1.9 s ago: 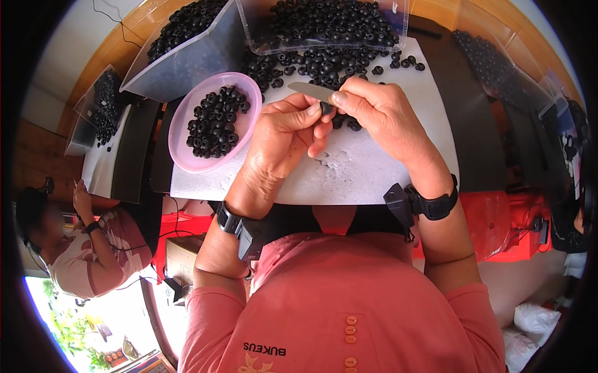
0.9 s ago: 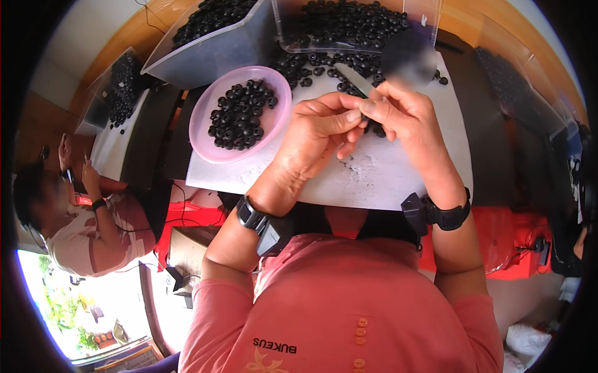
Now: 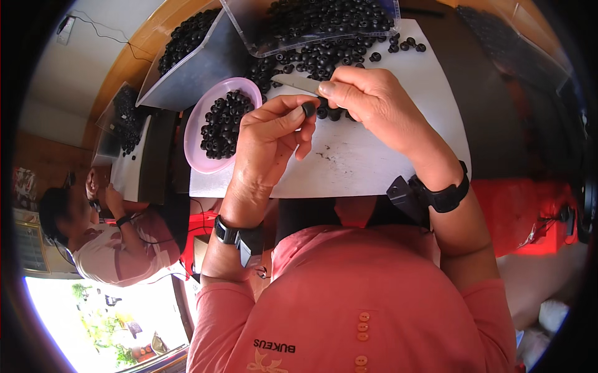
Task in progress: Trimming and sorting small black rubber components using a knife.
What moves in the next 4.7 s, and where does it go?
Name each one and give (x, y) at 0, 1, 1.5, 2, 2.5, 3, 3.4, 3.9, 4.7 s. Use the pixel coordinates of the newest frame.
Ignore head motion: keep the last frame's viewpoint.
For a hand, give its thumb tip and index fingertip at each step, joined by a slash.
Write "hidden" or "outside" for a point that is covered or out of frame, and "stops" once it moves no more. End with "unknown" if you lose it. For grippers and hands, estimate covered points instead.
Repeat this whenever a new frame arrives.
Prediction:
small knife: (315, 88) (306, 107) (342, 42) (341, 45) (328, 61) (323, 75) (322, 74) (322, 82) (324, 66)
small black rubber ring: hidden hidden (306, 105) (315, 106) (303, 121) (300, 111) (314, 87) (309, 93) (305, 88)
left hand: (299, 106)/(313, 101) (292, 109)/(308, 111) (232, 111)/(230, 97) (316, 114)/(317, 102) (313, 129)/(303, 116) (305, 115)/(304, 105) (311, 86)/(322, 84) (311, 89)/(320, 91) (309, 87)/(323, 80)
right hand: (327, 87)/(338, 106) (314, 107)/(328, 116) (349, 43)/(346, 69) (345, 48)/(346, 69) (334, 63)/(342, 82) (328, 75)/(341, 89) (329, 73)/(341, 91) (328, 81)/(340, 95) (323, 79)/(340, 89)

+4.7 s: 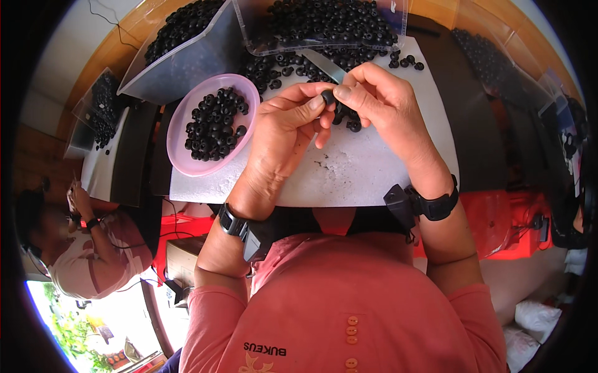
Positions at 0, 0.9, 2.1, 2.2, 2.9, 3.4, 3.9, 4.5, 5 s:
small knife: (339, 76) (332, 88) (489, 75) (488, 70) (448, 57) (370, 53) (340, 76) (335, 85) (333, 89)
small black rubber ring: hidden hidden hidden hidden (320, 131) (316, 141) (317, 116) (327, 96) (327, 100)
left hand: (319, 95)/(332, 88) (315, 94)/(326, 95) (349, 100)/(354, 78) (371, 81)/(378, 68) (324, 138)/(331, 118) (317, 155)/(312, 141) (314, 120)/(317, 112) (317, 94)/(325, 91) (318, 96)/(327, 96)
right hand: (338, 89)/(351, 101) (340, 88)/(349, 106) (505, 74)/(474, 65) (502, 71)/(472, 64) (457, 50)/(435, 54) (378, 58)/(367, 78) (347, 80)/(351, 97) (342, 85)/(348, 104) (339, 90)/(348, 108)

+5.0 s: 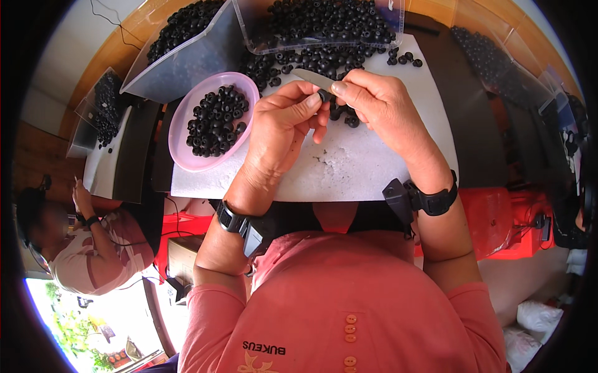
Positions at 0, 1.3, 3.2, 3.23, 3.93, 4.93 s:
small knife: (330, 85) (327, 87) (386, 43) (388, 42) (364, 46) (332, 81)
small black rubber ring: hidden hidden (314, 108) (314, 108) (324, 120) (316, 105)
left hand: (315, 91)/(324, 92) (312, 93)/(324, 95) (229, 108)/(233, 91) (227, 109)/(230, 91) (301, 127)/(318, 116) (311, 110)/(310, 102)
right hand: (336, 85)/(345, 104) (334, 86)/(340, 102) (381, 50)/(376, 69) (384, 48)/(378, 66) (361, 57)/(367, 77) (341, 83)/(350, 96)

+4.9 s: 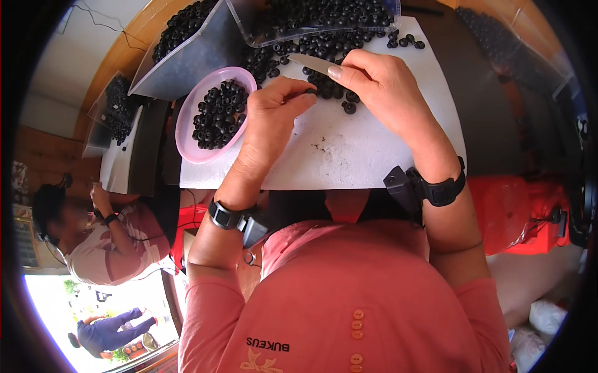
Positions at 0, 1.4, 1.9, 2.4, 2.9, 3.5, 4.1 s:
small knife: (328, 68) (319, 78) (310, 85) (326, 65) (351, 39) (354, 32) (349, 36)
small black rubber ring: (311, 93) (310, 89) (299, 88) (316, 92) hidden hidden hidden
small black rubber ring: hidden hidden hidden hidden (301, 87) (303, 88) (304, 100)
left hand: (311, 98)/(310, 91) (306, 86)/(314, 89) (294, 82)/(311, 82) (320, 88)/(331, 85) (225, 105)/(226, 89) (299, 96)/(299, 86) (304, 105)/(296, 97)
right hand: (336, 69)/(348, 82) (326, 80)/(338, 89) (316, 88)/(325, 95) (325, 79)/(341, 88) (345, 50)/(352, 64) (349, 47)/(365, 64) (344, 51)/(364, 69)

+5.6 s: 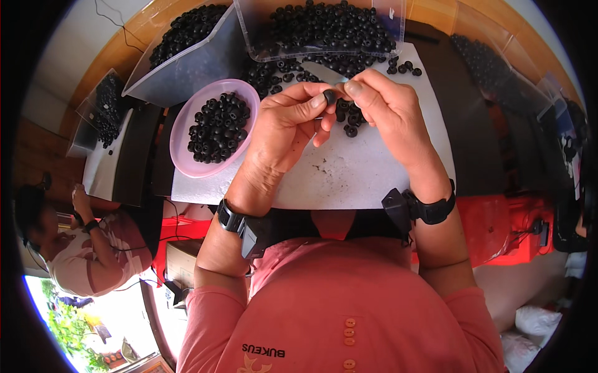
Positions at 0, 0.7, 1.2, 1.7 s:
small knife: (340, 80) (335, 91) (330, 95) (343, 74)
left hand: (320, 93)/(331, 91) (321, 98)/(328, 101) (318, 102)/(325, 106) (314, 94)/(328, 94)
right hand: (351, 85)/(351, 100) (343, 91)/(349, 108) (338, 96)/(345, 108) (349, 81)/(351, 97)

